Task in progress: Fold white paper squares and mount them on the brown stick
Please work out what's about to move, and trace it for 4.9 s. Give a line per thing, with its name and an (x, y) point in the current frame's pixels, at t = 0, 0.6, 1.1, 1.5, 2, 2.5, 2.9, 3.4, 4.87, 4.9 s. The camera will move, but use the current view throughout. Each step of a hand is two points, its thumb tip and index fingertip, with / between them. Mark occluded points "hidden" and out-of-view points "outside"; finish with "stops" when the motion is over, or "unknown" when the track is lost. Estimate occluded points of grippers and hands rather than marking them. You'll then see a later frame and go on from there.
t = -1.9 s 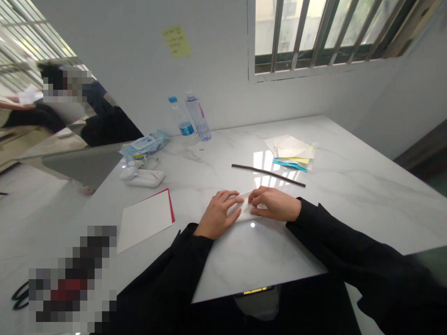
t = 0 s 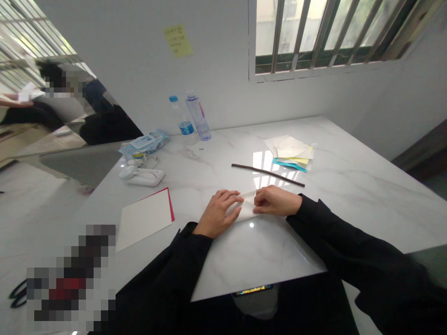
left hand: (239, 206)/(245, 202) (242, 213)/(246, 201) (243, 211)/(245, 203) (248, 218)/(247, 203) (247, 222)/(248, 201) (247, 222)/(250, 200) (248, 222)/(249, 201) (247, 222)/(251, 203) (247, 222)/(249, 214) (246, 222)/(249, 214)
right hand: (255, 212)/(261, 212) (256, 216)/(254, 207) (259, 218)/(249, 211) (259, 218)/(249, 211) (260, 218)/(249, 211) (262, 216)/(250, 211) (262, 216)/(250, 210) (262, 216)/(249, 210) (258, 209)/(246, 208) (258, 209)/(246, 207)

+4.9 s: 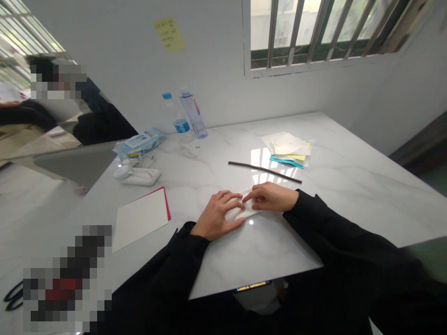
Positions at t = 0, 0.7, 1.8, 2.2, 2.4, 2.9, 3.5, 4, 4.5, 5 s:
left hand: (243, 220)/(245, 212) (244, 220)/(244, 212) (244, 218)/(244, 212) (243, 219)/(244, 212) (242, 214)/(244, 212) (237, 213)/(248, 209) (236, 210)/(241, 203) (237, 210)/(243, 208) stops
right hand: (255, 207)/(243, 206) (262, 213)/(256, 212) (261, 213)/(256, 217) (267, 210)/(263, 213) (265, 202)/(259, 204) (252, 203)/(250, 203) (252, 206)/(248, 206) (252, 203)/(247, 195) (252, 195)/(246, 179) (248, 193)/(247, 176)

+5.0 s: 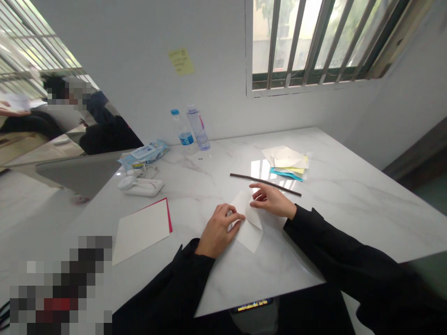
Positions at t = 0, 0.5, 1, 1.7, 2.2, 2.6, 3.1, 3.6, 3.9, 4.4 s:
right hand: (251, 205)/(249, 187) (253, 206)/(248, 195) (253, 202)/(248, 198) stops

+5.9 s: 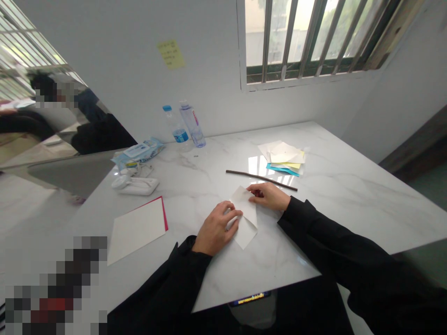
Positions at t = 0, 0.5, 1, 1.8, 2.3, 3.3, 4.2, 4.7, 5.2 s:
right hand: (251, 200)/(245, 196) (252, 201)/(246, 194) (252, 199)/(243, 198) (253, 204)/(244, 207) (250, 207)/(246, 207) (248, 214)/(246, 209) (247, 214)/(241, 208) stops

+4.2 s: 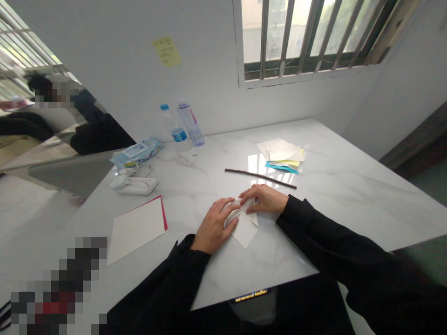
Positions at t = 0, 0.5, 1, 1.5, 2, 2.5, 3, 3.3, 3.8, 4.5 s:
white folded paper square: (243, 221) (243, 221) (243, 221) (242, 222) (240, 221) (242, 222) (242, 221) (237, 213) (239, 212) (241, 211)
left hand: (237, 218)/(241, 209) (236, 218)/(240, 213) (236, 216)/(234, 216) (236, 214)/(233, 213) (222, 210)/(224, 206) (230, 216)/(229, 216) (237, 218)/(236, 214) (229, 210)/(233, 211) (239, 217)/(236, 209) (235, 219)/(239, 212)
right hand: (246, 213)/(240, 207) (247, 213)/(240, 206) (247, 213)/(240, 207) (247, 213)/(240, 208) (246, 214)/(240, 208) (246, 215)/(240, 209) (246, 213)/(236, 200) (248, 201)/(239, 185) (250, 201)/(242, 190) (247, 202)/(244, 196)

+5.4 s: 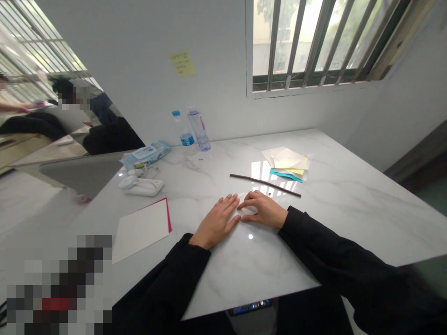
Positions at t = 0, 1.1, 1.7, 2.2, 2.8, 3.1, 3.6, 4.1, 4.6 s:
left hand: (239, 216)/(242, 200) (241, 221)/(238, 207) (240, 220)/(234, 198) (231, 211)/(237, 203) (231, 212)/(237, 198) (232, 210)/(236, 205) (236, 213)/(236, 209) (235, 217)/(237, 209) (240, 222)/(238, 204)
right hand: (241, 219)/(238, 211) (245, 215)/(239, 213) (245, 216)/(236, 206) (247, 225)/(245, 224) (244, 213)/(241, 211) (244, 213)/(240, 208) (243, 213)/(241, 207) (243, 213)/(241, 209) (241, 216)/(236, 213)

